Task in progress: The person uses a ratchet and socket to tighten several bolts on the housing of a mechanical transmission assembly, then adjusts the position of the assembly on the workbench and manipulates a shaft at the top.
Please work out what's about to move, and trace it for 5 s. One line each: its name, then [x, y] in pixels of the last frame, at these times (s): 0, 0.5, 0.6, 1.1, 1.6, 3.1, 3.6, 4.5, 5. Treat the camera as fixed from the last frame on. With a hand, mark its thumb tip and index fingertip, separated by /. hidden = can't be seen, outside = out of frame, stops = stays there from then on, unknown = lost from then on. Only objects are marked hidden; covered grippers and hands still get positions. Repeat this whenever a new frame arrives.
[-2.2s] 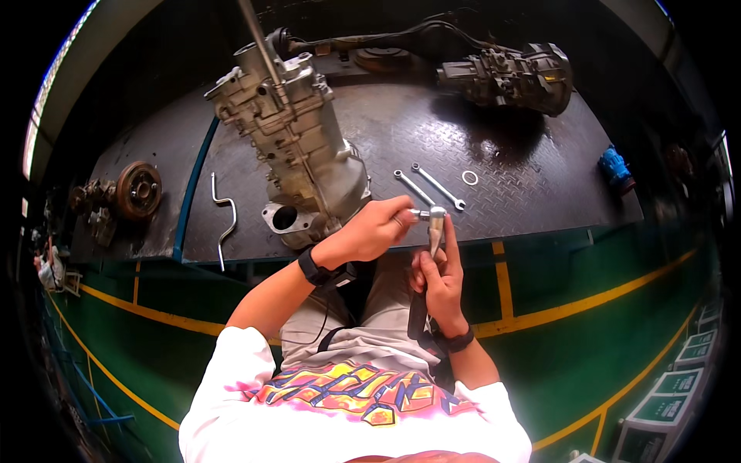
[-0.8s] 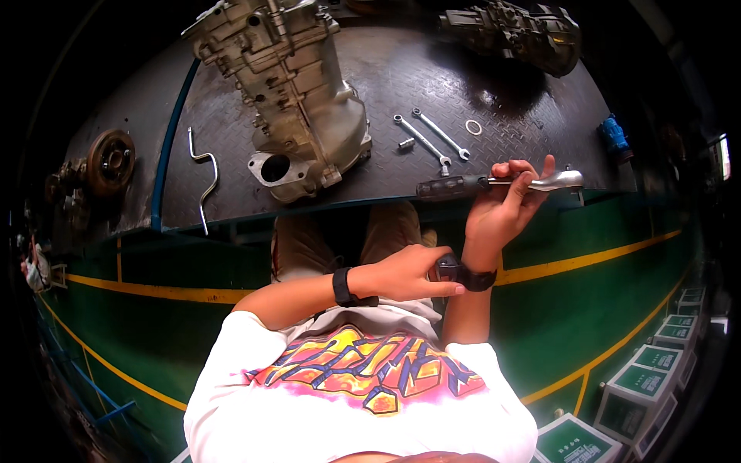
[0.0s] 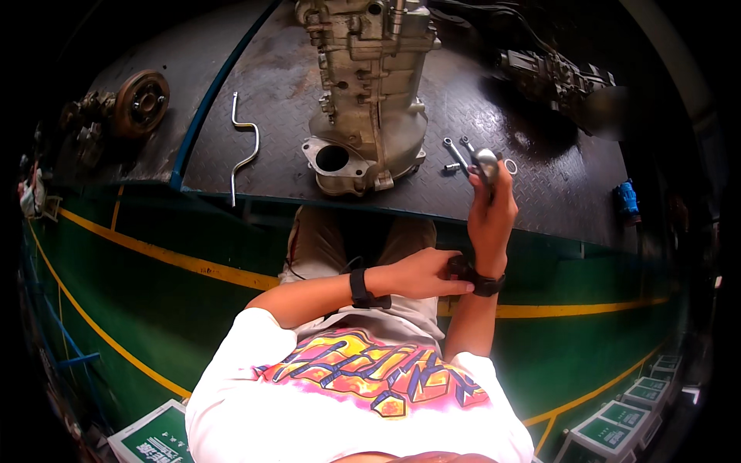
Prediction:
ratchet wrench with dark grip: [487, 179] [479, 198] [478, 197] [484, 183] [507, 111] outside outside outside outside
long steel socket extension bar: [398, 14] [398, 14] [398, 14] [398, 14] [398, 14] outside outside outside [494, 6]
left hand: [469, 291]/[461, 274] [432, 221]/[422, 212] [437, 227]/[429, 221] [448, 224]/[454, 193] [410, 78]/[394, 86] outside outside outside outside
right hand: [478, 177]/[488, 160] [502, 189]/[495, 153] [505, 189]/[489, 149] [450, 199]/[443, 190] [495, 153]/[492, 124] outside outside outside outside

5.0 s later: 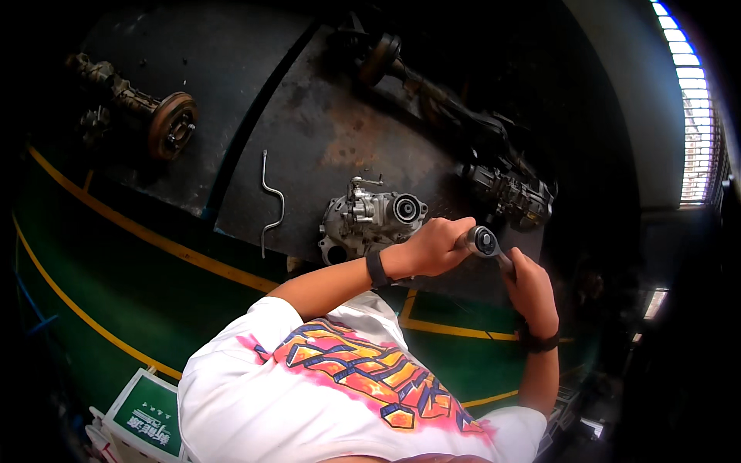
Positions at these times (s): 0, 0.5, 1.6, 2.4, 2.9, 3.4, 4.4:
ratchet wrench with dark grip: [505, 263] [500, 265] [483, 256] [476, 255] [477, 256] [463, 258] [473, 249]
long steel socket extension bar: [461, 242] [442, 243] hidden hidden hidden hidden hidden
left hand: [469, 246]/[463, 241] [451, 261]/[452, 230] [443, 240]/[459, 231] [446, 245]/[456, 239] [449, 250]/[461, 242] [437, 260]/[450, 226] [451, 253]/[448, 248]
right hand: [506, 273]/[511, 264] [500, 270]/[509, 266] [475, 266]/[497, 257] [468, 266]/[487, 257] [472, 266]/[492, 256] [463, 275]/[482, 274] [489, 260]/[491, 254]

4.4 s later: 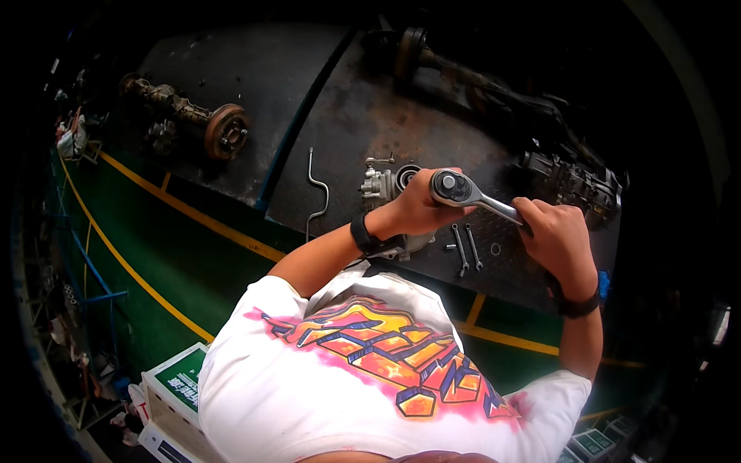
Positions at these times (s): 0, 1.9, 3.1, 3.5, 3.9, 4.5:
ratchet wrench with dark grip: [504, 211] [505, 202] [510, 228] [505, 180] [508, 225] [500, 216]
left hand: [473, 212]/[469, 206] [435, 208]/[442, 215] [434, 191]/[458, 208] [438, 211]/[447, 219] [446, 210]/[449, 215] [444, 217]/[447, 219]
right hand: [525, 226]/[523, 214] [521, 220]/[526, 199] [575, 292]/[556, 285] [569, 156]/[563, 171] [582, 259]/[573, 263] [575, 232]/[562, 242]

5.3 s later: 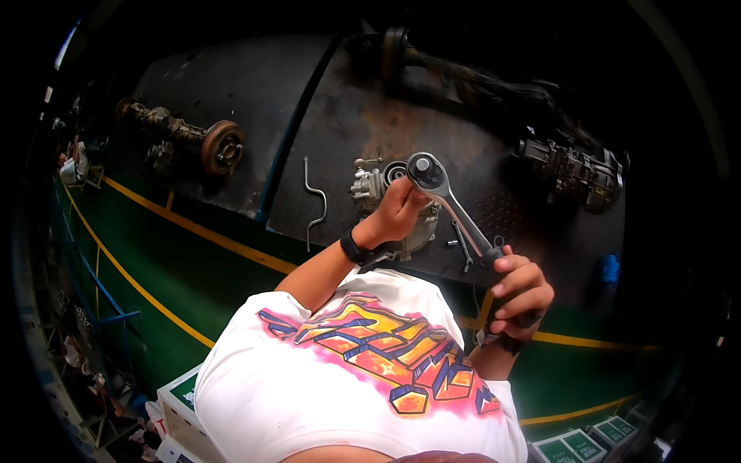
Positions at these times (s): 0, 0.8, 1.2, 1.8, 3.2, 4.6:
ratchet wrench with dark grip: [472, 235] [472, 156] [475, 244] [490, 200] [481, 240] [458, 140]
left hand: [426, 192]/[433, 197] [411, 203]/[426, 199] [411, 204]/[427, 193] [414, 208]/[430, 204] [413, 210]/[425, 202] [433, 195]/[432, 197]
right hand: [497, 327]/[505, 311] [537, 130]/[522, 129] [496, 327]/[504, 307] [554, 216]/[537, 212] [504, 304]/[523, 283] [489, 105]/[484, 113]

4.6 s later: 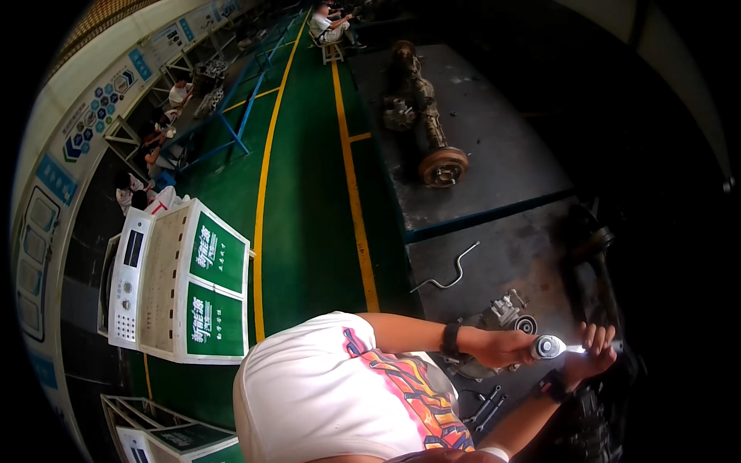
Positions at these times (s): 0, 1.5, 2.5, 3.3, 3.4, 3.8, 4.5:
ratchet wrench with dark grip: [575, 348] [583, 396] [577, 402] [570, 415] [570, 415] [564, 420] [556, 355]
left hand: [532, 363]/[529, 362] [544, 360]/[558, 361] [542, 361]/[552, 367] [542, 370]/[556, 375] [543, 369]/[555, 375] [535, 378]/[554, 381] [526, 415]/[531, 420]
right hand: [611, 347]/[603, 349] [610, 436]/[611, 418] [592, 444]/[595, 427] [579, 458]/[584, 444] [576, 460]/[581, 446] [579, 455]/[582, 443] [566, 310]/[552, 313]

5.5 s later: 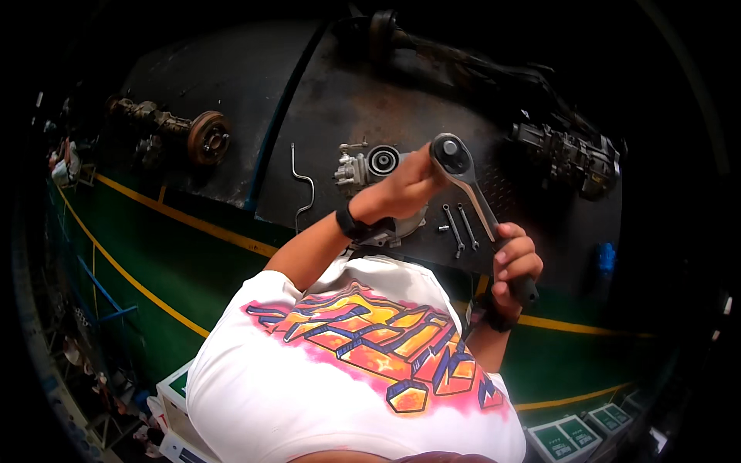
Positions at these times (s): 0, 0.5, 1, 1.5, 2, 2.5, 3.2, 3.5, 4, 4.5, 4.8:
ratchet wrench with dark grip: [486, 220] [487, 224] [490, 199] [449, 118] [446, 116] [493, 230] [527, 152] [526, 152] [510, 195] [507, 190] [513, 184]
long steel socket extension bar: hidden hidden hidden hidden hidden hidden [494, 210] [480, 203] [420, 179] [421, 172] [437, 167]
left hand: [452, 178]/[458, 166] [454, 172]/[457, 174] [430, 169]/[427, 166] [429, 178]/[431, 175] [435, 194]/[429, 192] [461, 176]/[463, 168] [486, 217]/[495, 212] [463, 212]/[486, 201] [439, 180]/[446, 166] [441, 174]/[445, 159] [448, 182]/[454, 172]
right hand: [494, 298]/[503, 277] [491, 296]/[503, 283] [546, 234]/[533, 229] [483, 82]/[472, 82] [478, 82]/[460, 73] [480, 312]/[506, 290] [537, 109]/[515, 102] [552, 121]/[531, 110] [547, 245]/[551, 224] [546, 236]/[550, 216] [552, 228]/[555, 210]

